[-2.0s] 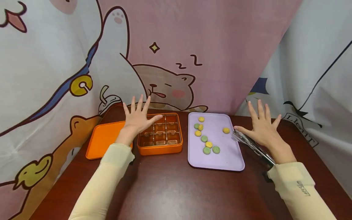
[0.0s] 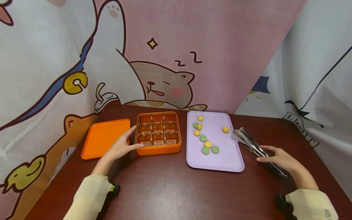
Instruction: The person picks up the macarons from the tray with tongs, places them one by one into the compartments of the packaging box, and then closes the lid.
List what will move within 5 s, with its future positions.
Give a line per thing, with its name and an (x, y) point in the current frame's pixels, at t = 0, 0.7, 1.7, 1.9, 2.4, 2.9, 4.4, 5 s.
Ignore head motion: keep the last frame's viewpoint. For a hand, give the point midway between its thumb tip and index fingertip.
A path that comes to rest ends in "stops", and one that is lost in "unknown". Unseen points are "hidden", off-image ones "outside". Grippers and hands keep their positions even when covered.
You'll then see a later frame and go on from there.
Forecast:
metal tongs: (256, 149) (256, 149) (249, 143) (246, 143) (240, 149) (237, 153) (229, 143) (218, 137)
green macaron: (215, 150) (215, 150) (215, 150) (215, 150) (215, 150) (215, 150) (213, 138) (202, 130)
right hand: (263, 153) (264, 154) (262, 150) (260, 151) (253, 156) (251, 158) (244, 150) (233, 144)

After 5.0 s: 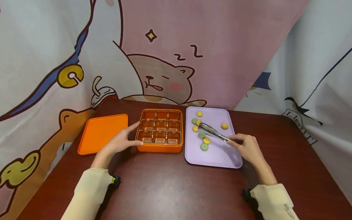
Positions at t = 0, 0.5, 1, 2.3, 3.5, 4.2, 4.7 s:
metal tongs: (218, 134) (206, 134) (195, 138) (202, 138) (224, 153) stops
green macaron: (202, 126) (190, 128) (179, 133) (173, 142) stops
right hand: (232, 141) (221, 140) (209, 143) (215, 145) (238, 158) stops

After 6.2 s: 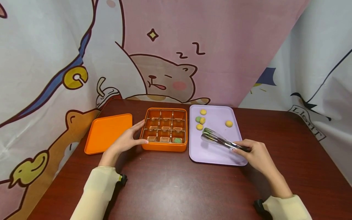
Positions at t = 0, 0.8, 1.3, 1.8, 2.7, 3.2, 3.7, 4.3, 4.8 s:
metal tongs: (224, 142) (214, 138) (210, 135) (205, 130) (196, 128) (196, 127) (196, 128) (200, 128) (207, 128)
green macaron: (206, 134) (197, 130) (193, 127) (189, 123) (181, 122) (181, 122) (179, 130) stops
right hand: (237, 148) (228, 144) (222, 140) (218, 136) (209, 133) (209, 133) (208, 133) (212, 134) (220, 135)

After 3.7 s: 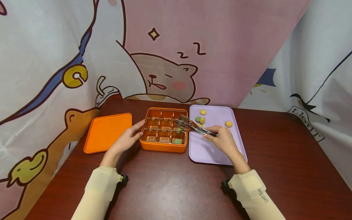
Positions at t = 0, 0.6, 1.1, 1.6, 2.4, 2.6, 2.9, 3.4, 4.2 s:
metal tongs: (196, 128) (201, 128) (207, 128) (215, 130) (224, 134) (225, 135) (228, 138) (229, 141) (228, 143)
right hand: (208, 133) (212, 134) (220, 135) (227, 136) (236, 142) (238, 143) (240, 145) (243, 149) (243, 151)

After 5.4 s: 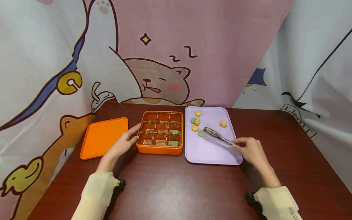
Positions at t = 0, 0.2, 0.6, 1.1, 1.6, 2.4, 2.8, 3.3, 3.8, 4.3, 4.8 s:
metal tongs: (221, 137) (219, 136) (215, 133) (210, 130) (205, 128) (194, 123) (190, 121) (187, 120) (188, 120) (193, 121) (203, 124)
yellow macaron: (207, 131) (205, 129) (202, 126) (196, 124) (192, 123) (182, 117) (179, 117) (176, 116) (174, 123) stops
right hand: (236, 145) (235, 143) (231, 140) (225, 137) (220, 134) (207, 128) (204, 126) (202, 125) (202, 125) (205, 126) (215, 130)

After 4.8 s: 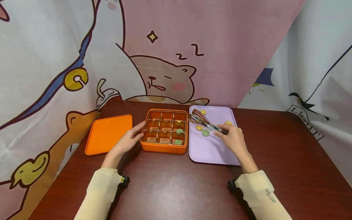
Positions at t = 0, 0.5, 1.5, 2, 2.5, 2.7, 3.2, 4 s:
metal tongs: (208, 123) (216, 128) (222, 136) (220, 137) (220, 138) (220, 138) (220, 138) (215, 135)
green macaron: (206, 133) (206, 133) (206, 133) (207, 132) (206, 132) (206, 132) (207, 132) (199, 129)
right hand: (220, 130) (230, 136) (235, 144) (234, 145) (234, 146) (234, 146) (234, 145) (229, 143)

